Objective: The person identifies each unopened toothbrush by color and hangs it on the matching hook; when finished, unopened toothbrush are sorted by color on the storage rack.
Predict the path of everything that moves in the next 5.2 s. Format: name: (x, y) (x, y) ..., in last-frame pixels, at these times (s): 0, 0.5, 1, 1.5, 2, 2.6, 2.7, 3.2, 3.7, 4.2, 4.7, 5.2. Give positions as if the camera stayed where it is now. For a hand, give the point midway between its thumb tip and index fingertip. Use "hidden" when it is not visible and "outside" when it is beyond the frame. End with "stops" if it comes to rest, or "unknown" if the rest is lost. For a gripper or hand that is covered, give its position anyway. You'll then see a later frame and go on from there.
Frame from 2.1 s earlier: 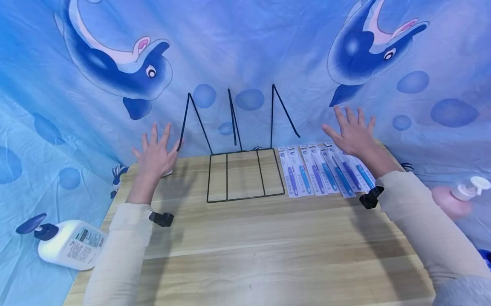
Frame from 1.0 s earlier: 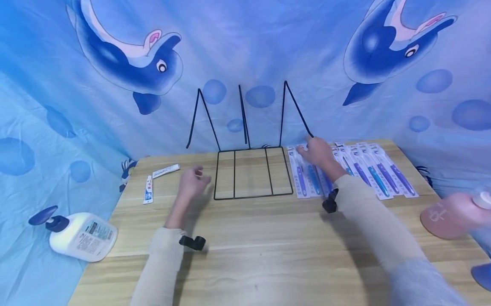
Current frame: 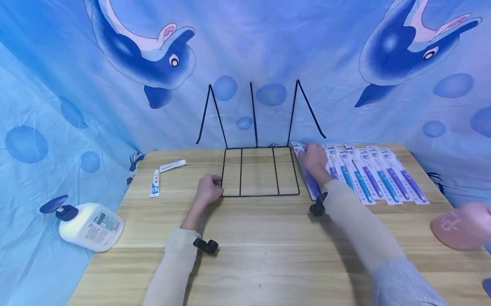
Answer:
packaged purple toothbrush: (307, 173) (304, 170) (302, 168) (298, 170) (280, 170) (258, 142) (256, 135) (252, 114) stops
right hand: (301, 155) (297, 150) (293, 146) (287, 153) (268, 155) (254, 131) (252, 124) (249, 100) (248, 101) (265, 114) (305, 149) (308, 154)

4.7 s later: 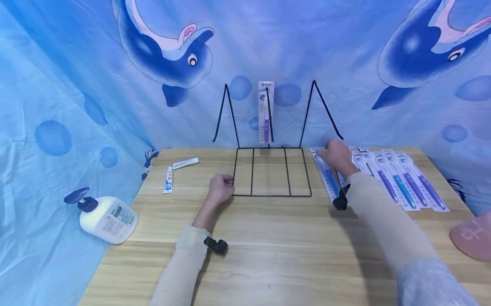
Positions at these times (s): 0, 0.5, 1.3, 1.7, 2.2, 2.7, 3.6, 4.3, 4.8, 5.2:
packaged blue toothbrush: (327, 174) (326, 173) (351, 151) (371, 147) (368, 166) (350, 167) (313, 114) stops
right hand: (319, 151) (320, 156) (342, 127) (366, 123) (362, 148) (345, 150) (313, 100) (318, 107) (343, 140) (340, 159)

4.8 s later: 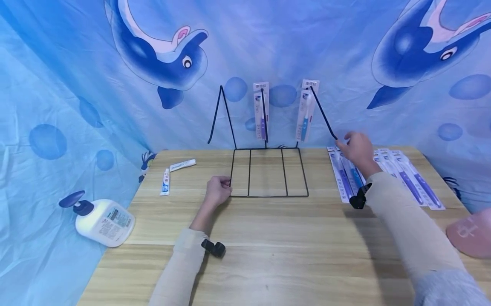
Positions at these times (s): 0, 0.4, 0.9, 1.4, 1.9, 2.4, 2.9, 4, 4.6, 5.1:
packaged purple toothbrush: (342, 175) (342, 174) (339, 173) (343, 169) (356, 163) (370, 157) (328, 166) (280, 160) (263, 126) (263, 121)
right hand: (339, 140) (336, 159) (334, 159) (338, 149) (352, 139) (362, 133) (323, 147) (270, 149) (260, 118) (257, 108)

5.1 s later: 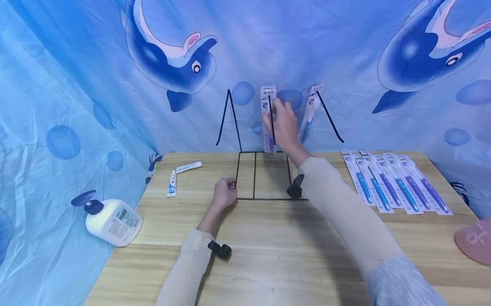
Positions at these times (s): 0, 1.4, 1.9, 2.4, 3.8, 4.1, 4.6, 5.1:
packaged blue toothbrush: (359, 178) (360, 178) (358, 178) (356, 175) (367, 167) (357, 174) (345, 171) (324, 141)
right hand: (264, 112) (351, 154) (353, 164) (353, 161) (365, 150) (356, 159) (344, 156) (327, 133)

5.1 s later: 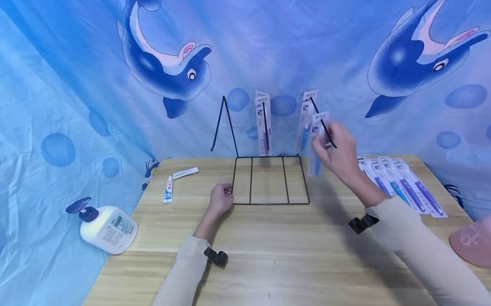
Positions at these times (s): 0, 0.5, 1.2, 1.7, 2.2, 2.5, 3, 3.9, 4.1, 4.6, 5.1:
packaged blue toothbrush: (317, 144) (309, 128) (306, 123) stops
packaged blue toothbrush: hidden hidden hidden hidden (367, 182) (362, 183) (363, 179) (366, 152) (365, 153) (355, 176) (348, 179)
right hand: (319, 137) (312, 119) (311, 117) (348, 129) (359, 169) (358, 172) (360, 163) (366, 135) (366, 138) (356, 162) (347, 167)

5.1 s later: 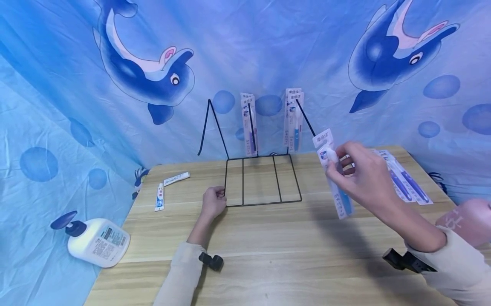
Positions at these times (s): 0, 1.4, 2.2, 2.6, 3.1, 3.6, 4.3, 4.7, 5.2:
packaged blue toothbrush: (335, 174) (294, 125) stops
packaged purple toothbrush: (371, 180) (371, 180) (371, 180) (371, 180) (360, 174) (361, 168) (365, 146) (352, 148) (286, 167)
right hand: (331, 162) (295, 117) (309, 124) (348, 138) (355, 161) (358, 149) (363, 122) (348, 123) (284, 151)

